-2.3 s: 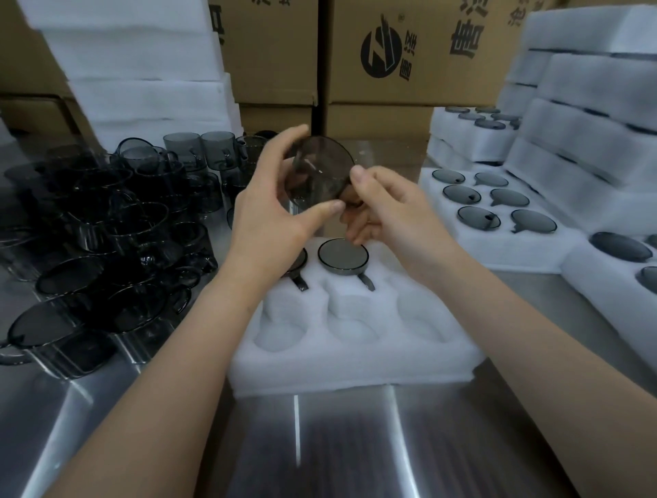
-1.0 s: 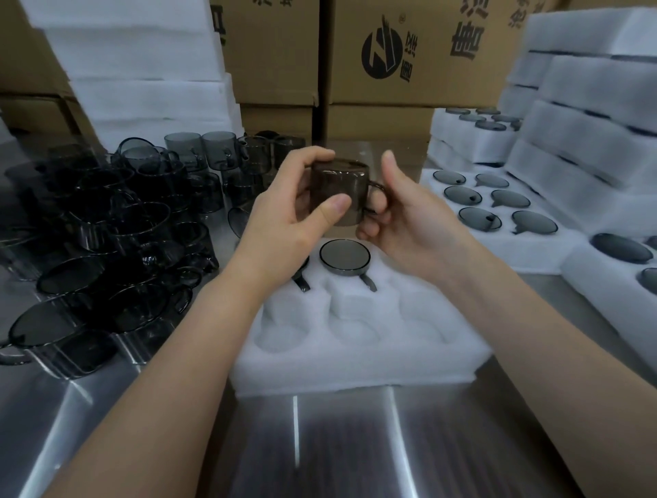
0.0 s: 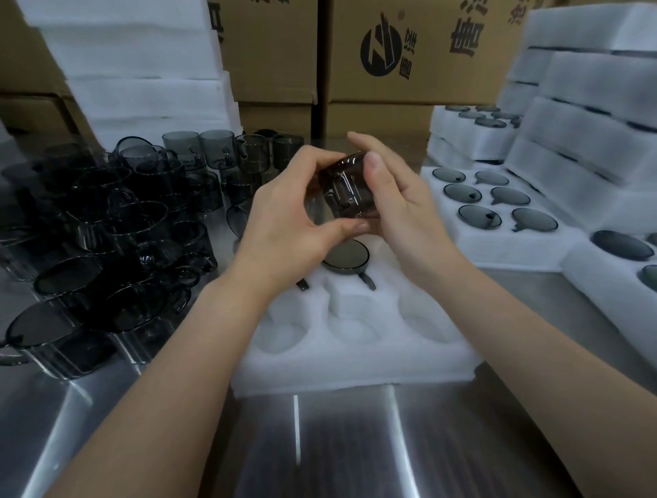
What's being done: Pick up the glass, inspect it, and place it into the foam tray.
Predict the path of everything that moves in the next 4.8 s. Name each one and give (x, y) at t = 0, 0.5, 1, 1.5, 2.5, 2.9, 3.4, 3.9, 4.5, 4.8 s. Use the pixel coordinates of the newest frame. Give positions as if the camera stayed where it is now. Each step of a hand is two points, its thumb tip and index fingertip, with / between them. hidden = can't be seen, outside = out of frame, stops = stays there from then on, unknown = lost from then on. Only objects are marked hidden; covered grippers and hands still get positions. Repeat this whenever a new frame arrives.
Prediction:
smoky glass cup with handle: (349, 186) (356, 183) (362, 197) (356, 194) (358, 206) (359, 206) (388, 220) (407, 245) (400, 254) (400, 253)
left hand: (369, 223)/(350, 158) (357, 226)/(340, 157) (370, 241)/(366, 155) (375, 239)/(348, 135) (361, 245)/(363, 149) (364, 232)/(373, 169) (279, 202)/(295, 195) (278, 216)/(289, 225) (238, 197)/(251, 178) (277, 218)/(268, 186)
right hand: (370, 154)/(348, 136) (382, 141)/(329, 162) (379, 155)/(347, 174) (343, 182)/(329, 166) (371, 154)/(343, 163) (367, 153)/(327, 187) (385, 216)/(372, 186) (394, 256)/(372, 233) (379, 222)/(355, 222) (380, 219)/(379, 240)

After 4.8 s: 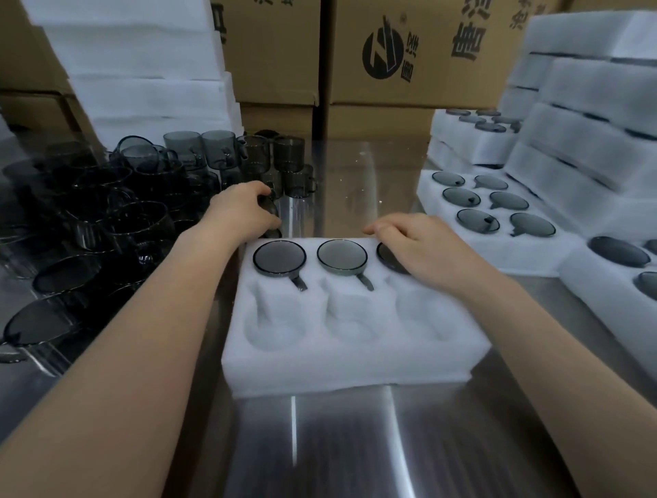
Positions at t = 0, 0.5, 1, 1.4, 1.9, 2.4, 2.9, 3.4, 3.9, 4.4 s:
smoky glass cup with handle: (249, 216) (266, 187) (311, 189) (313, 191) (319, 184) (342, 195) (346, 198) (343, 190) (349, 198) (351, 179)
left hand: (277, 219)/(268, 187) (292, 180)/(271, 161) (333, 185)/(312, 156) (353, 219)/(324, 160) (354, 203)/(322, 149) (362, 224)/(349, 144) (365, 246)/(349, 154) (350, 233)/(337, 159) (346, 241)/(343, 164) (324, 202)/(320, 144)
right hand: (378, 222)/(377, 242) (376, 218)/(371, 229) (342, 178)/(337, 186) (343, 177)/(351, 211) (358, 173)/(347, 193) (373, 156)/(362, 182) (367, 159)/(357, 180) (333, 208)/(351, 181) (373, 165)/(361, 186) (349, 194)/(365, 157)

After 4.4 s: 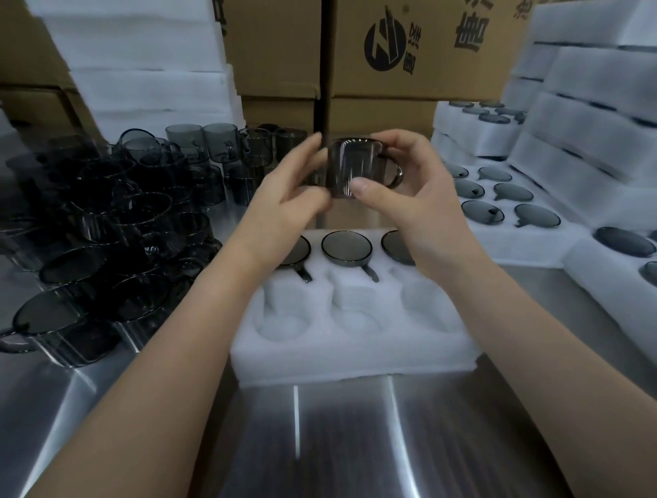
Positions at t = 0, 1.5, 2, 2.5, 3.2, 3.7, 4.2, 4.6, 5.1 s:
smoky glass cup with handle: (356, 167) (349, 176) (355, 189) (351, 183) (355, 195) (362, 190) (358, 193) (360, 198) (365, 196)
left hand: (329, 192)/(324, 134) (344, 198)/(344, 154) (352, 216)/(355, 147) (364, 225)/(349, 137) (355, 228)/(358, 139) (369, 226)/(365, 134) (362, 236)/(358, 144) (367, 231)/(364, 148) (378, 239)/(363, 122)
right hand: (354, 184)/(370, 146) (365, 183)/(358, 149) (351, 182)/(375, 168) (369, 143)/(340, 154) (375, 148)/(342, 155) (379, 138)/(331, 156) (334, 184)/(339, 169) (368, 150)/(335, 182) (369, 146)/(321, 159)

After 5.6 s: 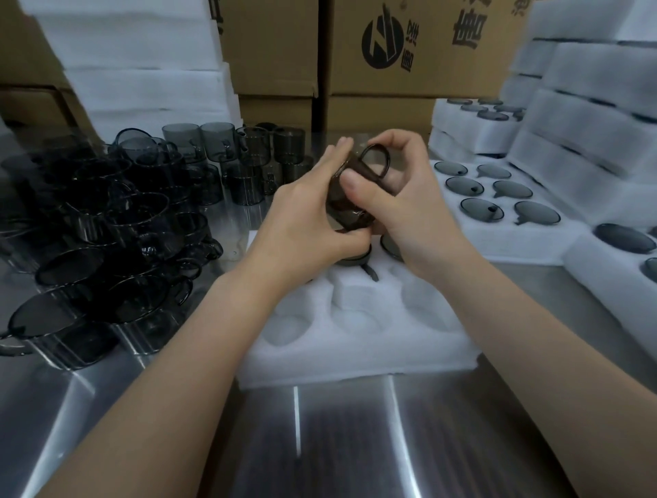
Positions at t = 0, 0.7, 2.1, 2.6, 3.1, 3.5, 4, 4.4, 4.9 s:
smoky glass cup with handle: (356, 193) (349, 179) (359, 184) (288, 272) (273, 294) (277, 304) (276, 313) (280, 309) (280, 309)
left hand: (366, 229)/(347, 136) (348, 216)/(344, 129) (357, 201)/(329, 122) (286, 227)/(293, 229) (281, 218)/(280, 227) (284, 213)/(296, 237) (282, 216)/(297, 230) (281, 224)/(291, 236) (282, 215)/(293, 230)
right hand: (344, 179)/(371, 147) (397, 137)/(357, 150) (375, 143)/(337, 154) (267, 263)/(255, 225) (223, 314)/(250, 269) (241, 321)/(270, 290) (225, 330)/(258, 280) (281, 182)/(274, 205) (262, 193)/(248, 169)

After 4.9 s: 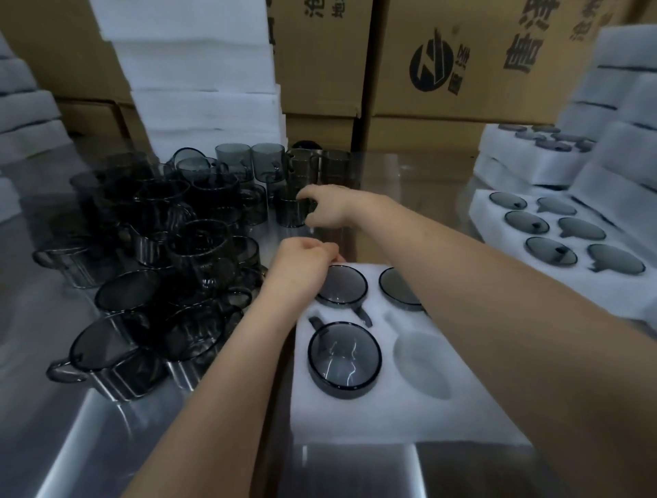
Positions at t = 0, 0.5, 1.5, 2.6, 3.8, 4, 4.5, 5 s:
smoky glass cup with handle: (293, 206) (298, 210) (383, 201) (386, 206) (390, 210) (396, 225) (403, 221) (405, 232)
left hand: (334, 244)/(346, 263) (334, 245)/(346, 261) (420, 249)/(375, 173) (402, 240)/(384, 173) (411, 239)/(382, 181) (414, 257)/(404, 193) (416, 260)/(407, 186) (425, 267)/(414, 194)
right hand: (309, 216)/(295, 190) (307, 208)/(304, 203) (383, 209)/(400, 158) (415, 201)/(401, 182) (419, 199)/(402, 170) (393, 231)/(403, 194) (423, 191)/(409, 191) (415, 192)/(424, 214)

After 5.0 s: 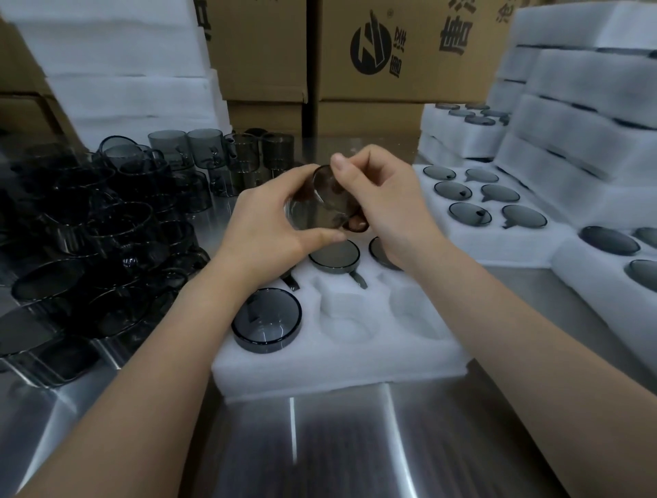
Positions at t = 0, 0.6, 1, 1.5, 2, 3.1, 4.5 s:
smoky glass cup with handle: (322, 199) (300, 170) (288, 174) (298, 177) (300, 170) (330, 183) (327, 189)
left hand: (347, 232)/(333, 165) (322, 193)/(303, 156) (278, 153)/(310, 170) (306, 167)/(307, 168) (320, 192)/(300, 151) (339, 224)/(326, 162) (347, 233)/(326, 148)
right hand: (331, 162)/(340, 182) (336, 161)/(329, 194) (325, 174)/(306, 174) (338, 156)/(336, 191) (352, 144)/(333, 175) (353, 145)/(325, 164) (331, 160)/(303, 169)

